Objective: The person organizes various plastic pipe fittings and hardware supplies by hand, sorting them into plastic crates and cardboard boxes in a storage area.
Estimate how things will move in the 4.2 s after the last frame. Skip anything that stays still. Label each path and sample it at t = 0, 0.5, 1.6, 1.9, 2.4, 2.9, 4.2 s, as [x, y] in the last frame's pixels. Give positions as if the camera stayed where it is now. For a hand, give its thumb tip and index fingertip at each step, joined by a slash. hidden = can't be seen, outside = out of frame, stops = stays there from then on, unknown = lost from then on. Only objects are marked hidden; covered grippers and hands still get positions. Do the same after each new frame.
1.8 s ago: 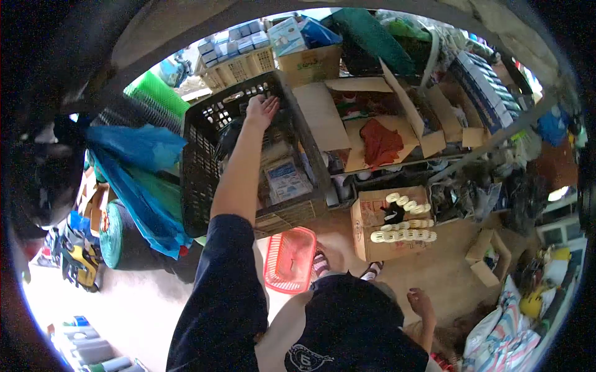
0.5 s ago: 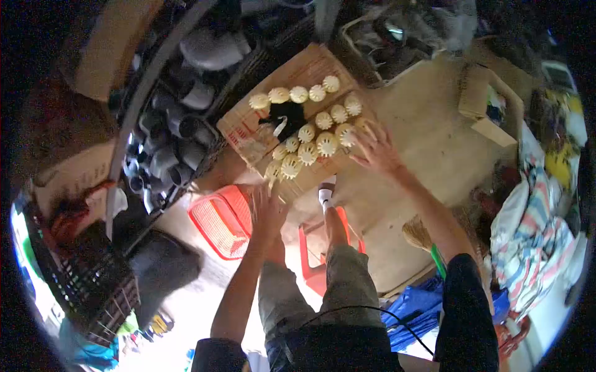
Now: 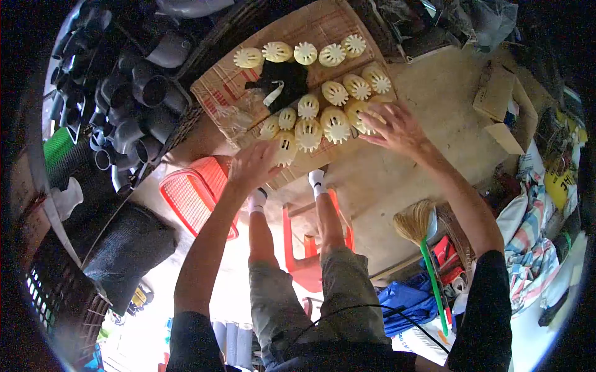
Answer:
pair of large cream foot valves: [277, 150] [278, 154] outside hidden [38, 281] [45, 281] [46, 287]
pair of large cream foot valves: [369, 114] [371, 124] outside outside outside outside [55, 287]
left hand: [280, 167]/[276, 140] [278, 174]/[275, 146] outside unknown

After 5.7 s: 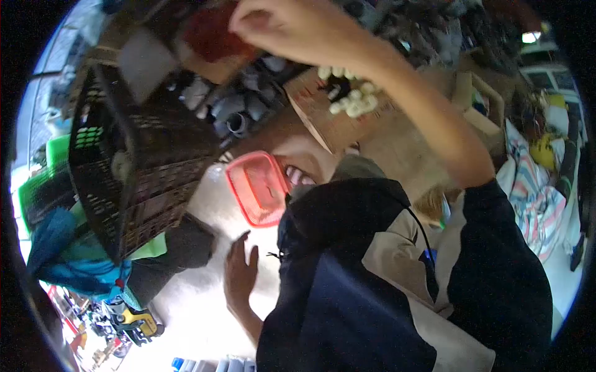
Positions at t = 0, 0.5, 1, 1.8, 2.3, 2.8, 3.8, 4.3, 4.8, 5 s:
large cream foot valve: [355, 109] [355, 109] [356, 106] [362, 126] [325, 197] [80, 232] [136, 180] stops
large cream foot valve: [368, 103] [368, 103] [367, 102] [379, 122] [401, 140] [216, 110] [130, 161] [149, 157] stops
left hand: [256, 248]/[249, 234] [356, 142]/[352, 130] [364, 113]/[360, 100] [365, 130]/[360, 120] [331, 212]/[311, 206] [77, 265]/[73, 257] [142, 194]/[135, 173] [147, 192]/[131, 167] [137, 187]/[131, 165] [136, 186]/[128, 163]
right hand: [245, 30]/[247, 25] [404, 126]/[405, 114] [371, 106]/[367, 94] [382, 123]/[388, 115] [407, 139]/[414, 128] [237, 97]/[242, 58] [139, 175]/[126, 155] [166, 162]/[156, 147] [158, 159]/[150, 148] [157, 158]/[150, 145]

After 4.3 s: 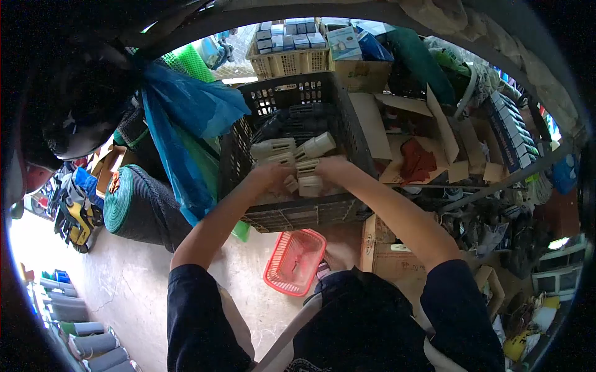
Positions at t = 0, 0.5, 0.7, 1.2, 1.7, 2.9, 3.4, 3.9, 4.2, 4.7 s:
large cream foot valve: [309, 178] [314, 177] [314, 176] hidden hidden hidden hidden [330, 183] stops
smaller cream foot valve: [424, 247] [424, 247] [424, 247] [424, 247] [424, 247] [433, 258] [410, 284] [327, 241] [283, 167] [290, 168]
smaller cream foot valve: [431, 248] [431, 248] [431, 248] [431, 248] [431, 248] [441, 275] [454, 283] [429, 237] [319, 153] [314, 172]
left hand: [286, 195]/[292, 168] [282, 183]/[293, 167] [282, 182]/[294, 164] [317, 235]/[312, 224] [422, 291]/[421, 285] [431, 263]/[430, 253] [404, 271]/[412, 271] [354, 252]/[327, 221] [292, 177]/[292, 158] [287, 183]/[288, 175]
right hand: [327, 197]/[322, 179] [325, 189]/[322, 177] [322, 188]/[321, 174] [385, 211]/[386, 200] [421, 306]/[424, 300] [440, 279]/[446, 276] [464, 276]/[458, 273] [435, 224]/[421, 219] [327, 168]/[320, 141] [323, 177]/[319, 165]

